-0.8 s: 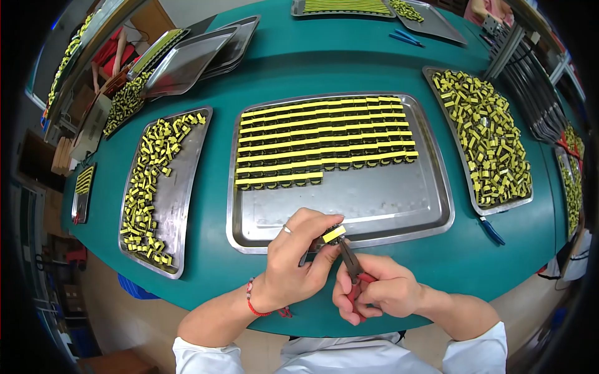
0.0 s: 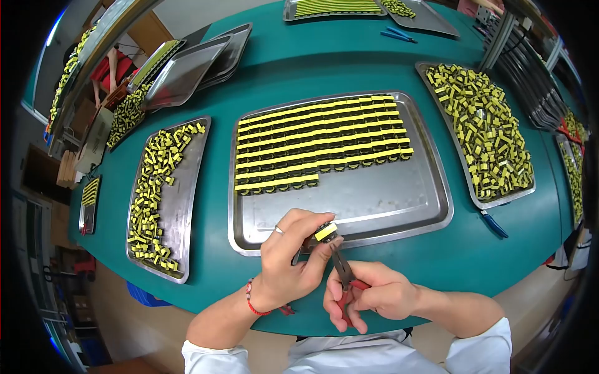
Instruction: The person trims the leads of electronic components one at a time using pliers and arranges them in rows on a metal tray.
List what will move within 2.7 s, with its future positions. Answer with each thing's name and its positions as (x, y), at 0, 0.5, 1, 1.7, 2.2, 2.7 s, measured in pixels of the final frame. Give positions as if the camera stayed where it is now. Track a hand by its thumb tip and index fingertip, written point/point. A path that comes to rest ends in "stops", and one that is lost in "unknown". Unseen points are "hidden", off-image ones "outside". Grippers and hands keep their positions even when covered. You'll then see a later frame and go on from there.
red-handled pliers: (347, 280) (350, 280) (349, 276) (379, 261) (369, 265) (368, 267)
yellow and black electronic component: (326, 233) (331, 241) (332, 236) (344, 247) (334, 258) (334, 260)
small dark square plate: (301, 252) (306, 260) (308, 253) (317, 258) (310, 248) (324, 248)
left hand: (326, 240)/(331, 218) (322, 247)/(338, 225) (324, 245)/(337, 221) (354, 253)/(351, 232) (277, 219)/(342, 206) (303, 246)/(360, 224)
right hand: (355, 308)/(336, 297) (363, 309)/(341, 300) (365, 306)/(340, 294) (343, 267)/(360, 243) (333, 275)/(339, 248) (333, 275)/(341, 247)

